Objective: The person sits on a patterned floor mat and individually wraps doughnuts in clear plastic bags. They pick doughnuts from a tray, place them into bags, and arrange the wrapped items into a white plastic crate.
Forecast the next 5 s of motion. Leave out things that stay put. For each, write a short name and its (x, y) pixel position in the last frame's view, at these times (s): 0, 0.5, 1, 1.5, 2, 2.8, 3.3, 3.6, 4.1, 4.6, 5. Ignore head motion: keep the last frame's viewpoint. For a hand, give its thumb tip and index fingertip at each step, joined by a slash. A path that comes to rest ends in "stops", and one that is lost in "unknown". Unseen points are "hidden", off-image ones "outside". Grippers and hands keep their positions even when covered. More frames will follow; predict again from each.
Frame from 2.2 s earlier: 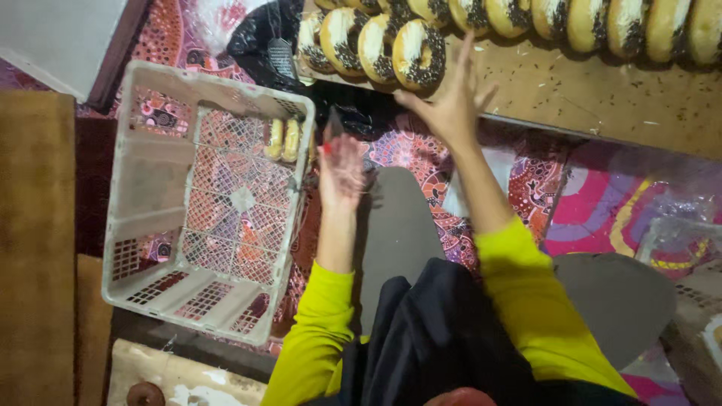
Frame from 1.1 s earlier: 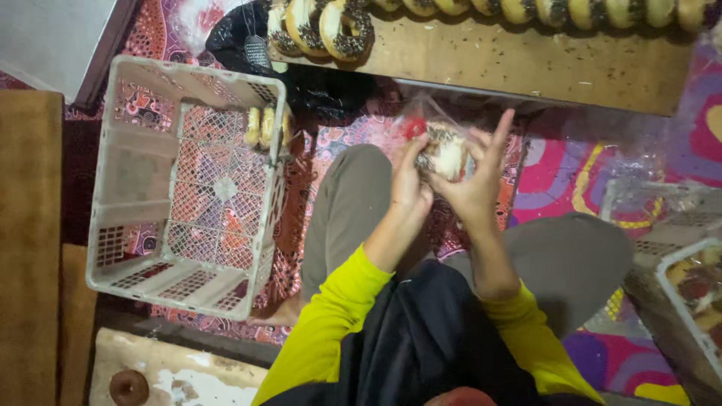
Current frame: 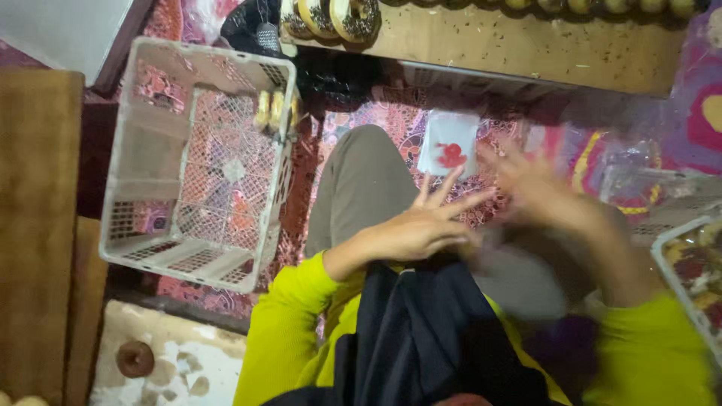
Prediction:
cream and chocolate sprinkle doughnut: (432, 180) (391, 178) (389, 177) (505, 135) stops
cream and chocolate sprinkle doughnut: (355, 16) (355, 16) (355, 16) (355, 16) (355, 16) (355, 16) (356, 6) (422, 31) (409, 111) (443, 134) (468, 202)
clear plastic bag with red logo: (432, 176) (392, 184) (390, 179) (506, 137) stops
clear plastic bag with red logo: (449, 144) (449, 144) (449, 144) (449, 144) (449, 144) (426, 136) (315, 103) (347, 111) (362, 90) (442, 128) (467, 197)
left hand: (454, 231)/(481, 219) (365, 149)/(375, 146) (369, 192)/(367, 178) (280, 139)/(272, 119) (407, 145)/(398, 132) (414, 139)/(388, 109) (292, 105)/(311, 96) (327, 113)/(345, 105) (326, 100)/(342, 88) (422, 123)/(434, 120) (446, 163)/(461, 157)
right hand: (481, 225)/(463, 183) (415, 135)/(399, 143) (407, 175)/(410, 165) (510, 132)/(533, 130) (478, 140)/(487, 131) (418, 140)/(413, 138) (345, 33)/outside (419, 72)/(472, 13) (414, 135)/(495, 76) (439, 171)/(533, 118) (484, 173)/(483, 158)

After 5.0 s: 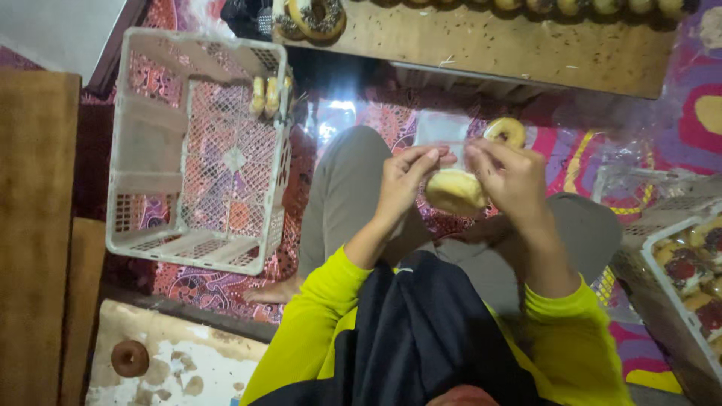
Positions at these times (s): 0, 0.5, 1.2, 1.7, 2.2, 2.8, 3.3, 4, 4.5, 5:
cream and chocolate sprinkle doughnut: (456, 192) (417, 187) (379, 182) (494, 141) (497, 131) stops
cream and chocolate sprinkle doughnut: (317, 14) (317, 14) (317, 14) (317, 14) (317, 14) (317, 14) (317, 14) (317, 14) (396, 112) (416, 143)
clear plastic bag with red logo: (455, 184) (415, 182) (379, 181) (494, 141) (497, 131) stops
clear plastic bag with red logo: (440, 130) (440, 130) (440, 130) (440, 130) (399, 137) (367, 161) (283, 153) (324, 123) (382, 113) (415, 140)
left hand: (434, 154)/(448, 148) (446, 250)/(461, 243) (358, 199)/(354, 197) (312, 143)/(311, 144) (373, 134)/(338, 110) (364, 144)/(380, 138) (265, 146)/(277, 135) (299, 128)/(315, 119) (342, 104)/(359, 100) (407, 125)/(429, 130)
right hand: (469, 160)/(468, 146) (455, 248)/(446, 223) (402, 194)/(406, 197) (507, 136)/(523, 137) (410, 145)/(407, 141) (367, 176)/(366, 161) (317, 98)/(323, 82) (372, 77)/(436, 49) (395, 155)/(471, 88) (443, 154)/(472, 114)

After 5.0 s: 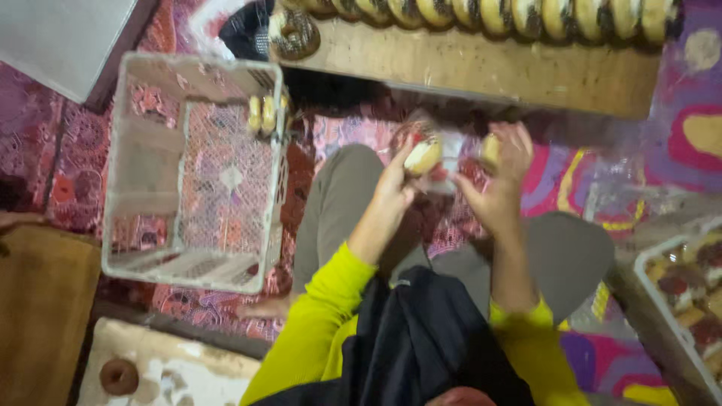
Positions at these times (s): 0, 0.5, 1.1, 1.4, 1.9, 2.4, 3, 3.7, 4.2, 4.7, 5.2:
cream and chocolate sprinkle doughnut: (489, 150) (489, 150) (489, 150) (489, 150) (489, 150) (437, 139) (374, 125) (220, 114) stops
cream and chocolate sprinkle doughnut: (492, 150) (492, 150) (492, 150) (492, 150) (492, 150) (492, 150) (376, 136) (235, 113) stops
cream and chocolate sprinkle doughnut: (421, 153) (448, 209) (447, 255) (422, 206) (353, 169) (475, 159) (378, 154) (249, 114) stops
clear plastic bag with red logo: (420, 150) (450, 202) (451, 249) (409, 195) (336, 152) (481, 144) (373, 129) hidden hidden hidden hidden
clear plastic bag with red logo: hidden (438, 146) (438, 146) (438, 146) (438, 146) (438, 146) (438, 146) (438, 146) (431, 168) (276, 134) (291, 154)
left hand: (412, 134)/(434, 139) (435, 167)/(446, 165) (455, 241)/(466, 239) (392, 178)/(408, 167) (341, 195)/(339, 193) (448, 167)/(446, 160) (366, 163)/(337, 123) (303, 96)/(289, 91) (416, 183)/(419, 136) (261, 130)/(278, 123) (273, 145)/(286, 135)
right hand: (449, 166)/(479, 127) (482, 169)/(479, 154) (474, 249)/(457, 196) (425, 200)/(420, 179) (380, 182)/(382, 179) (484, 159)/(498, 151) (441, 165)/(443, 138) (482, 167)/(483, 161) (425, 167)/(431, 162) (316, 105)/(330, 69) (389, 77)/(417, 22)

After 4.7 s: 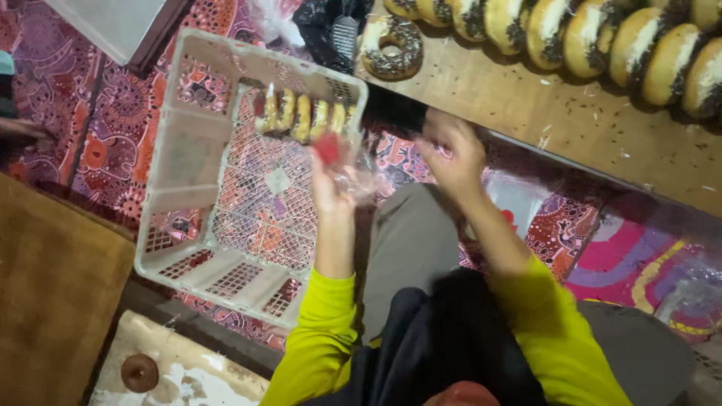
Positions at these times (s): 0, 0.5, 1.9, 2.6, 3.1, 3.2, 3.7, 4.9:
cream and chocolate sprinkle doughnut: (390, 48) (390, 48) (602, 341) outside (506, 320) (473, 248) (458, 251) (596, 230)
clear plastic bag with red logo: (344, 164) (357, 191) (587, 318) (581, 397) (501, 323) (472, 245) (457, 250) (596, 230)
left hand: (327, 154)/(347, 147) (337, 170)/(353, 163) (590, 310)/(603, 289) outside (485, 286)/(491, 284) (440, 266)/(441, 263) (437, 260)/(435, 244) (512, 201)/(489, 164)
right hand: (404, 153)/(431, 114) (497, 132)/(560, 81) (647, 319)/(632, 315) outside (544, 300)/(530, 287) (509, 261)/(503, 256) (488, 250)/(497, 234) (501, 225)/(506, 218)

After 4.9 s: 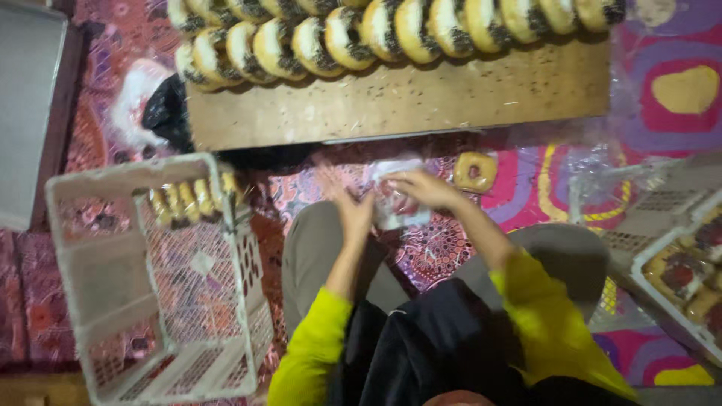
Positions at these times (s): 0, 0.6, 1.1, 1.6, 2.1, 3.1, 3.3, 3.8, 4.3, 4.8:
cream and chocolate sprinkle doughnut: (598, 10) outside (569, 98) (462, 239) (418, 234) (428, 378) (391, 334) (369, 278) (487, 188) (487, 188)
clear plastic bag with red logo: (397, 194) (367, 191) (380, 199) (431, 226) (419, 252) (427, 398) (389, 348) (369, 280) (487, 188) (487, 188)
left hand: (379, 190)/(346, 170) (343, 179)/(357, 172) (356, 179)/(370, 175) (404, 198)/(423, 186) (416, 230)/(431, 221) (398, 372)/(433, 350) (353, 313)/(360, 310) (350, 298)/(340, 278) (387, 216)/(377, 185) (376, 201)/(349, 191)
right hand: (387, 213)/(391, 204) (606, 5)/outside (533, 120)/(630, 110) (451, 268)/(557, 224) (450, 287)/(510, 262) (432, 363)/(427, 347) (403, 296)/(394, 295) (390, 267)/(394, 249) (422, 201)/(421, 180) (392, 221)/(395, 190)

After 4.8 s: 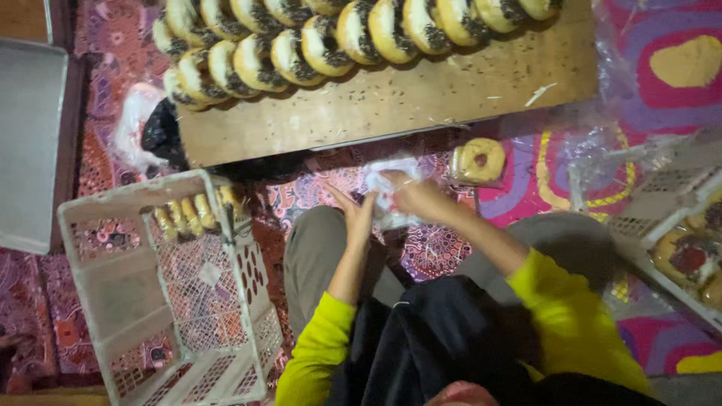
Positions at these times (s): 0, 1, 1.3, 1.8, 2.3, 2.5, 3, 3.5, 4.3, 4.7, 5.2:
cream and chocolate sprinkle doughnut: (463, 167) (463, 167) (463, 167) (463, 167) (463, 167) (463, 167) (463, 167) (463, 167) (157, 311) (189, 279) (216, 253)
cream and chocolate sprinkle doughnut: (482, 160) (482, 160) (482, 160) (482, 160) (482, 160) (482, 160) (482, 160) (482, 160) (168, 307) (222, 251) (229, 241)
cream and chocolate sprinkle doughnut: (540, 6) (556, 86) (456, 207) (420, 208) (446, 330) (415, 310) (354, 270) (439, 201) (193, 299) (235, 243) (241, 242)
clear plastic bag with red logo: (482, 160) (482, 160) (482, 160) (482, 160) (482, 160) (482, 160) (482, 160) (482, 160) (164, 312) hidden hidden
clear plastic bag with red logo: (393, 189) (401, 175) (424, 179) (421, 192) (452, 305) (422, 289) (363, 256) (441, 196) (208, 284) hidden hidden
left hand: (371, 190)/(345, 182) (361, 171)/(392, 157) (378, 180)/(399, 165) (402, 218)/(416, 207) (422, 324)/(431, 311) (425, 374)/(435, 363) (328, 297)/(326, 293) (411, 219)/(407, 206) (206, 304)/(142, 300) (247, 240)/(207, 242) (246, 245)/(194, 240)
right hand: (388, 209)/(389, 178) (516, 114)/(624, 95) (449, 238)/(546, 184) (445, 263)/(452, 243) (482, 288)/(480, 279) (500, 295)/(498, 275) (374, 275)/(371, 269) (453, 214)/(459, 204) (378, 282)/(368, 252) (449, 262)/(438, 244) (491, 260)/(480, 251)

